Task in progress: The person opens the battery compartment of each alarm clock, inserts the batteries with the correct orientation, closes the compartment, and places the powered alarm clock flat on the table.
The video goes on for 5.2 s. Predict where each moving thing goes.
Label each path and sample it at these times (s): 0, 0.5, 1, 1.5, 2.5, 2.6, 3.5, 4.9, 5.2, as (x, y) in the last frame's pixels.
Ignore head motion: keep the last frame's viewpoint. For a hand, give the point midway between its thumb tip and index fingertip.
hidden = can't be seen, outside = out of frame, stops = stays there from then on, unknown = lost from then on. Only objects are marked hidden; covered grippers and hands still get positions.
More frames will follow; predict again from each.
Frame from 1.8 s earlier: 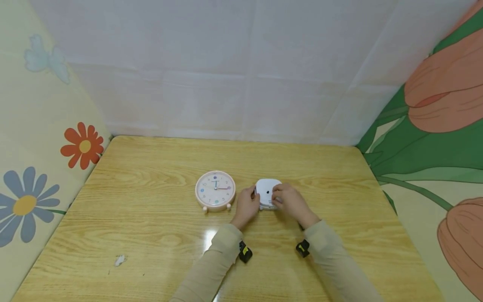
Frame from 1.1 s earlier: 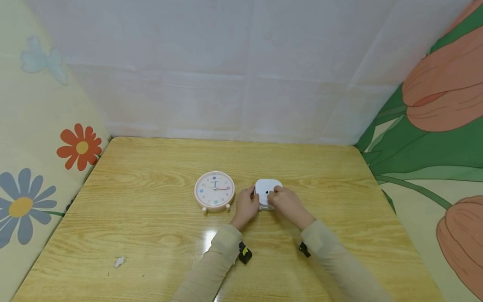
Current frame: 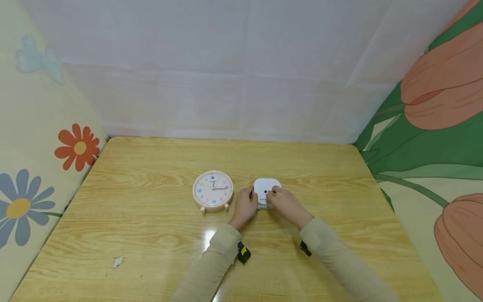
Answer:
white battery cover: (263, 200) (264, 201) (265, 202) (267, 199) (272, 193) (275, 191) (293, 186) (299, 195) (299, 195)
right hand: (273, 199) (275, 199) (277, 197) (275, 195) (282, 192) (283, 191) (302, 188) (309, 194) (309, 194)

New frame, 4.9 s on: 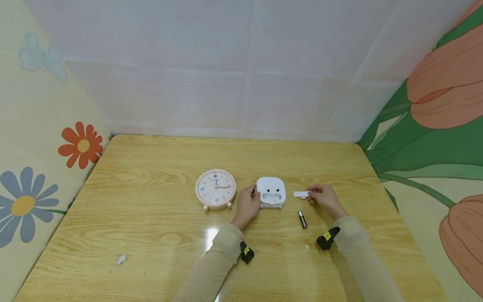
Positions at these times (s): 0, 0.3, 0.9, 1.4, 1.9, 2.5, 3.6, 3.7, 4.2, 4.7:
black AA battery: (303, 220) (303, 220) (303, 220) (303, 220) (303, 220) (302, 221) (300, 220) (300, 218) (297, 209) (292, 205)
right hand: (312, 193) (312, 193) (313, 195) (309, 200) (302, 212) (299, 218) (301, 216) (301, 214) (302, 205) (299, 202)

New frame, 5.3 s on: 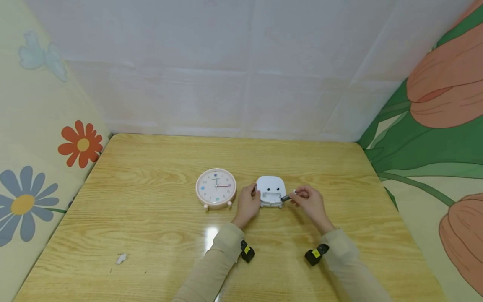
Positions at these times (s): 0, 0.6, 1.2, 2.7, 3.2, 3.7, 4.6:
black AA battery: (288, 197) (283, 195) (279, 195) (273, 196) stops
right hand: (295, 195) (291, 193) (288, 194) (284, 197) stops

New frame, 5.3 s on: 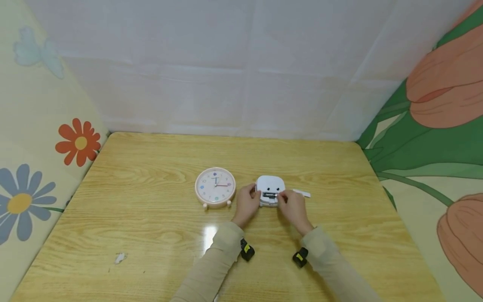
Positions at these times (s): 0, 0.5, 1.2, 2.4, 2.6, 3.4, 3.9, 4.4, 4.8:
right hand: (281, 198) (281, 200) (277, 204) (287, 202) (290, 201) (308, 194) stops

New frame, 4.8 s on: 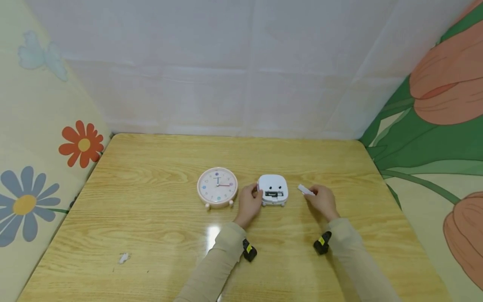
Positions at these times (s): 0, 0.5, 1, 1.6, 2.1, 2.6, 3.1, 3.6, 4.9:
white battery cover: (306, 190) (307, 192) (305, 191) (301, 191) (293, 192) (288, 192) (281, 193) (275, 195) (272, 194)
right hand: (311, 195) (313, 194) (311, 195) (307, 194) (300, 194) (296, 194) (289, 196) (284, 197) (284, 200)

